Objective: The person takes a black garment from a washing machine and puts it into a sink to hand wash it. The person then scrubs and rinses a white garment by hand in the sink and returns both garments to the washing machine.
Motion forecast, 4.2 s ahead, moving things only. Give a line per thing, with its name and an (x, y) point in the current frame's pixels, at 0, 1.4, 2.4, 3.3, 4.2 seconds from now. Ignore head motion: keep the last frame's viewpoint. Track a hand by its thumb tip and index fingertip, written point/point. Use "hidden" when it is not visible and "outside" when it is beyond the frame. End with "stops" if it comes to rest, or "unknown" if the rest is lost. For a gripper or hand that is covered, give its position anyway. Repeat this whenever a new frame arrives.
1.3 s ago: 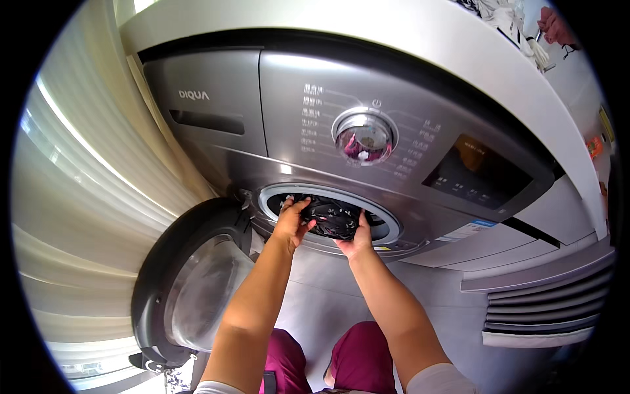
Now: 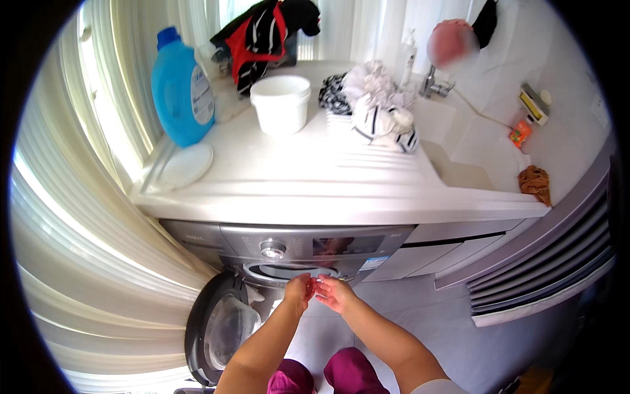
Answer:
plain white garment: (373, 84) (380, 103) (420, 188) (435, 212) (431, 195)
left hand: (307, 275)/(310, 274) (389, 105)/(388, 90) (427, 194)/(413, 185) (409, 200)/(402, 200) (420, 162)/(424, 179)
right hand: (321, 276)/(318, 276) (444, 134)/(434, 140) (430, 208)/(422, 192) (460, 195)/(455, 192) (437, 181)/(434, 183)

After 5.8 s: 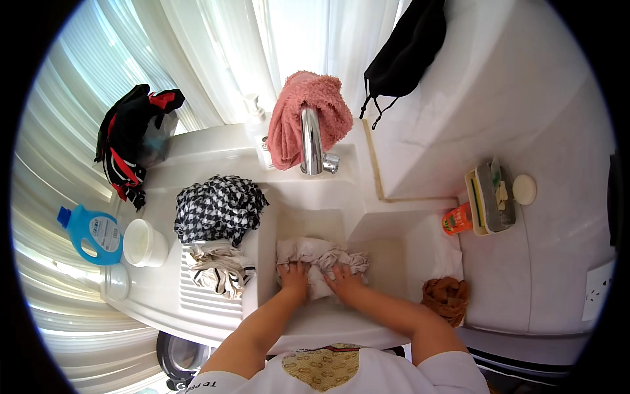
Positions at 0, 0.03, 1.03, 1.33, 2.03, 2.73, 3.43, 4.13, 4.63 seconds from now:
plain white garment: (319, 262) (319, 264) (321, 252) (317, 253) (315, 261) (311, 264) (305, 252) (321, 262) (316, 277)
left hand: (305, 290)/(305, 265) (305, 290)/(305, 267) (302, 280)/(302, 260) (306, 267)/(289, 249) (296, 250)/(314, 240) (304, 244)/(315, 244) (312, 281)/(307, 261) (314, 288)/(303, 274) (297, 253)/(295, 257)
right hand: (338, 292)/(325, 274) (341, 292)/(328, 277) (334, 294)/(329, 272) (328, 270)/(329, 242) (324, 260)/(324, 234) (304, 258)/(313, 254) (335, 276)/(320, 261) (346, 265)/(348, 251) (325, 264)/(333, 250)

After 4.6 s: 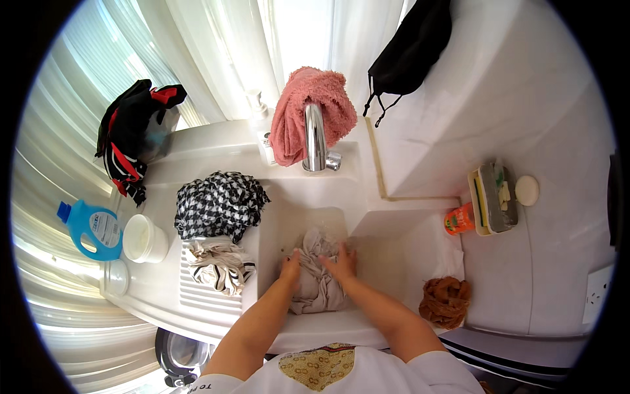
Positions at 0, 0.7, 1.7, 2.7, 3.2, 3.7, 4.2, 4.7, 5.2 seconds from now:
plain white garment: (317, 275) (315, 259) (315, 264) (315, 258) (312, 209) (323, 259) (328, 261) (313, 266) (320, 260)
left hand: (298, 250)/(296, 255) (304, 242)/(322, 241) (306, 258)/(300, 243) (297, 233)/(315, 233) (297, 168)/(301, 187) (318, 284)/(306, 274) (309, 298)/(303, 273) (295, 244)/(310, 252) (307, 235)/(327, 240)
right hand: (326, 262)/(334, 248) (307, 264)/(317, 249) (315, 256)/(313, 228) (310, 246)/(315, 239) (317, 190)/(319, 190) (342, 276)/(341, 267) (343, 283)/(343, 263) (311, 277)/(308, 266) (317, 250)/(325, 238)

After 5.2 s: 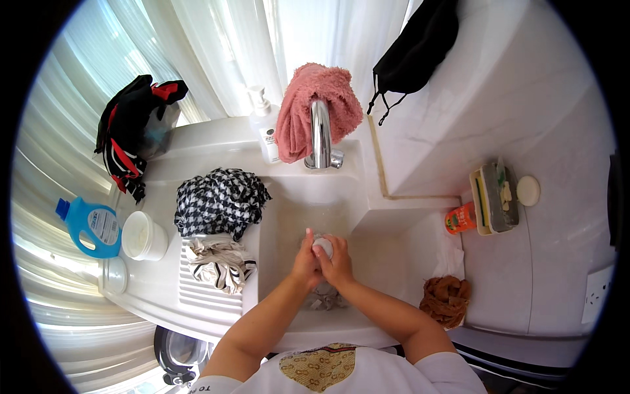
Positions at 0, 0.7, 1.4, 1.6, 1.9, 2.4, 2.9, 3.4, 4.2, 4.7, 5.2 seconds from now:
plain white garment: (321, 258) (319, 247) (326, 253) (339, 253) (345, 223) (326, 245) (320, 252) (325, 268) (331, 281) (331, 229) (324, 233)
left hand: (309, 233)/(328, 238) (309, 262)/(305, 245) (304, 276)/(303, 266) (308, 256)/(308, 253) (287, 190)/(291, 186) (292, 239)/(289, 239) (305, 277)/(302, 259) (315, 277)/(314, 249) (301, 264)/(298, 261) (326, 182)/(335, 175) (294, 223)/(294, 215)
right hand: (318, 248)/(326, 236) (320, 273)/(333, 253) (344, 274)/(336, 263) (372, 253)/(369, 246) (398, 207)/(399, 194) (357, 250)/(364, 248) (349, 276)/(359, 254) (337, 286)/(336, 263) (363, 257)/(364, 252) (341, 220)/(338, 207) (359, 231)/(361, 219)

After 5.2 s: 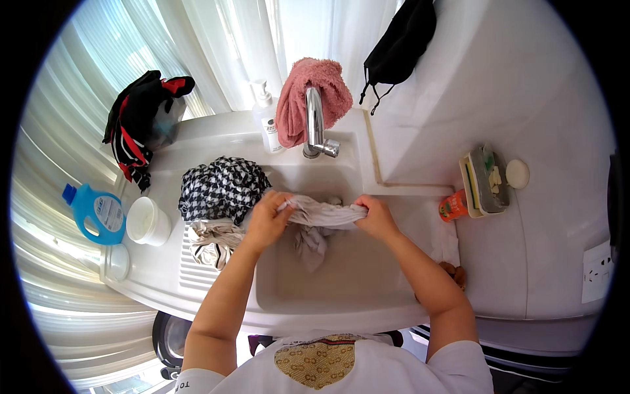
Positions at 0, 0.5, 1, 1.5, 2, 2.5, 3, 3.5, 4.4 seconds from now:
plain white garment: (320, 218) (322, 242) (313, 259) (315, 242) (318, 240) (318, 234) (312, 260) (307, 262) (322, 259)
left hand: (291, 207)/(291, 199) (313, 267)/(313, 244) (307, 248)/(293, 248) (298, 235)/(313, 230) (307, 228)/(322, 230) (303, 235)/(292, 228) (308, 274)/(300, 259) (291, 232)/(310, 239) (302, 229)/(307, 240)
right hand: (354, 217)/(355, 205) (334, 270)/(326, 242) (324, 262)/(322, 248) (333, 234)/(326, 219) (315, 235)/(322, 228) (340, 229)/(350, 232) (323, 272)/(321, 256) (302, 263)/(301, 249) (324, 227)/(326, 233)

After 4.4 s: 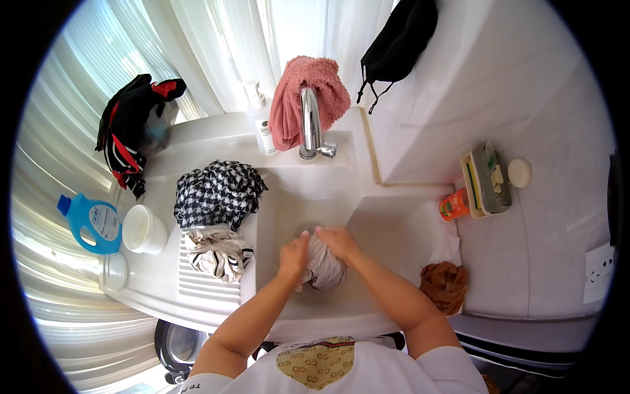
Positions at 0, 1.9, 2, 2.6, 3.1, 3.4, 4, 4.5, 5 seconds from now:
plain white garment: (322, 262) (316, 252) (316, 253) (317, 246) (321, 269) (320, 265) (323, 275) (307, 265) (319, 251)
left hand: (301, 233)/(305, 243) (307, 235)/(316, 235) (307, 235)/(315, 235) (305, 279)/(297, 267) (304, 274)/(296, 266) (317, 265)/(311, 260) (306, 271)/(301, 260) (298, 242)/(312, 243) (311, 238)/(320, 237)
right hand: (323, 229)/(325, 236) (312, 237)/(314, 237) (312, 236)/(313, 238) (348, 257)/(352, 252) (362, 259)/(365, 249) (320, 257)/(327, 251) (335, 273)/(332, 253) (311, 277)/(303, 264) (314, 241)/(321, 236)

